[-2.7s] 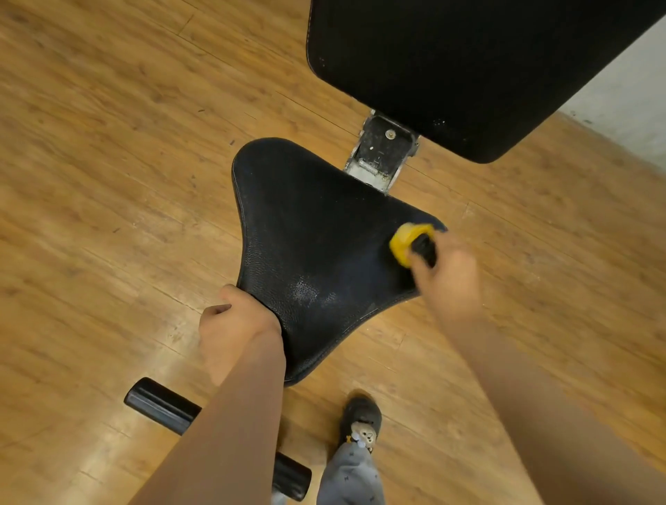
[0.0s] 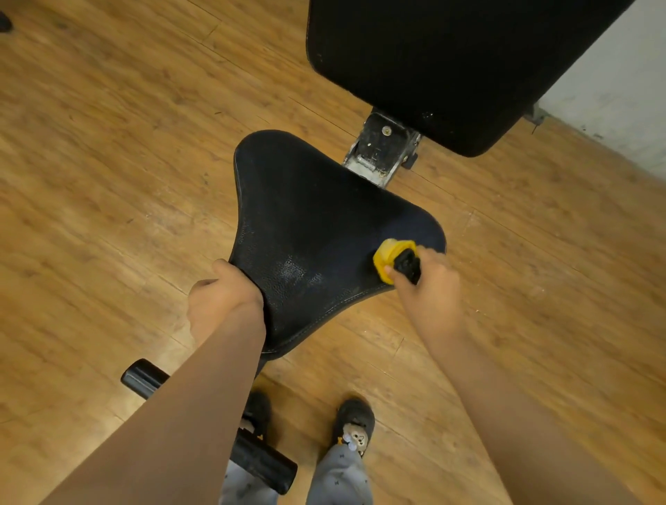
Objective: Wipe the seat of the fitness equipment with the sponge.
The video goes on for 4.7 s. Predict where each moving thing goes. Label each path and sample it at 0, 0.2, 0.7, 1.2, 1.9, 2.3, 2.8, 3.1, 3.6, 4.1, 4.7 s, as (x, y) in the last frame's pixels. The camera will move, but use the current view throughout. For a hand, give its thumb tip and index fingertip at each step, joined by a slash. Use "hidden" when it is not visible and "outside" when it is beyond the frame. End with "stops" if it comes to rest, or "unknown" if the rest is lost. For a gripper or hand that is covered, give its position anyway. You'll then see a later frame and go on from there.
yellow and black sponge cloth: (396, 261) (323, 286) (311, 281) (293, 255) (260, 317) (283, 249) (367, 300) (370, 287) (284, 295) (249, 191) outside
left hand: (215, 263)/(229, 285) (212, 264)/(225, 283) (210, 266)/(227, 280) (206, 276)/(226, 281) (212, 295)/(230, 288) (207, 296)/(226, 284) (210, 285)/(228, 284) (209, 285)/(226, 284) (212, 282)/(228, 285) (222, 282)/(235, 289) outside
right hand: (388, 265)/(404, 258) (315, 290)/(329, 281) (301, 285)/(317, 271) (284, 258)/(303, 235) (249, 325)/(264, 311) (272, 257)/(288, 247) (347, 299)/(356, 294) (354, 286)/(366, 285) (273, 302)/(295, 284) (244, 204)/(259, 191) outside

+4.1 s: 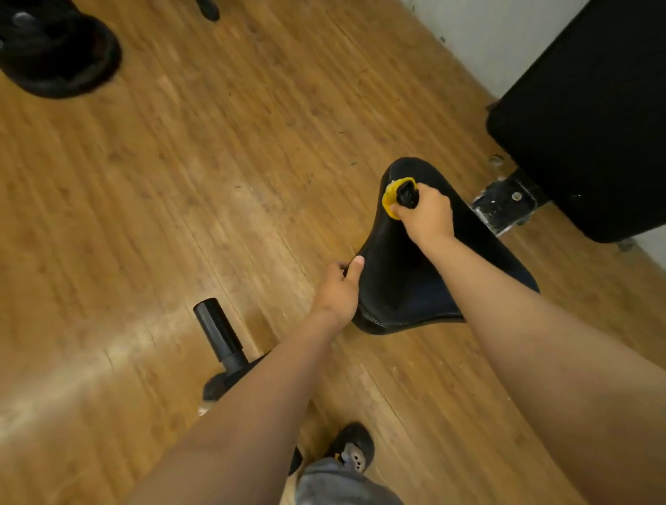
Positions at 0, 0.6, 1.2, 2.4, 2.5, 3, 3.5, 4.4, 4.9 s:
yellow and black sponge cloth: (400, 197) (160, 328) outside outside outside outside outside outside outside
left hand: (357, 255)/(356, 267) outside unknown
right hand: (392, 204)/(405, 200) (132, 342)/(166, 341) outside outside outside outside outside outside outside

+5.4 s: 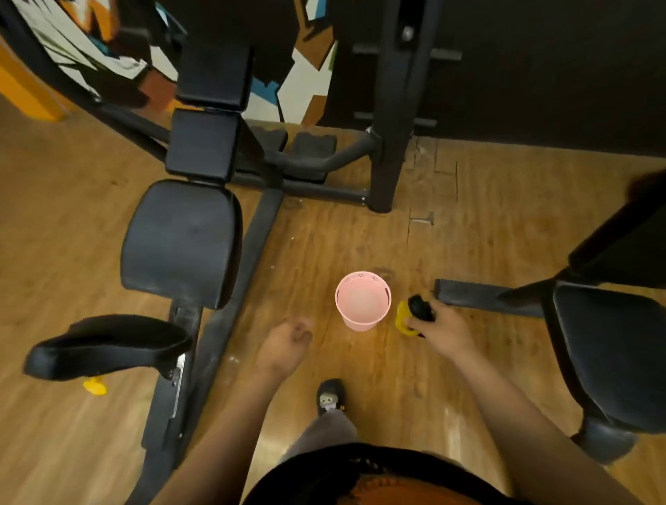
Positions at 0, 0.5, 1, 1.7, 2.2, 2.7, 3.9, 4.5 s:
yellow and black sponge cloth: (413, 314) (394, 182) (394, 153) (396, 147) (391, 177) (381, 187) (354, 212) (340, 301)
left hand: (308, 338)/(311, 336) (396, 201)/(400, 167) (374, 137)/(377, 143) (403, 147)/(398, 144) (380, 149)/(383, 159) (340, 150)/(348, 163) (343, 218)/(339, 206) (332, 308)/(326, 305)
right hand: (404, 320)/(414, 315) (394, 177)/(384, 184) (397, 155)/(397, 154) (398, 151)/(398, 138) (396, 159)/(399, 152) (410, 161)/(407, 163) (369, 214)/(368, 204) (351, 302)/(350, 293)

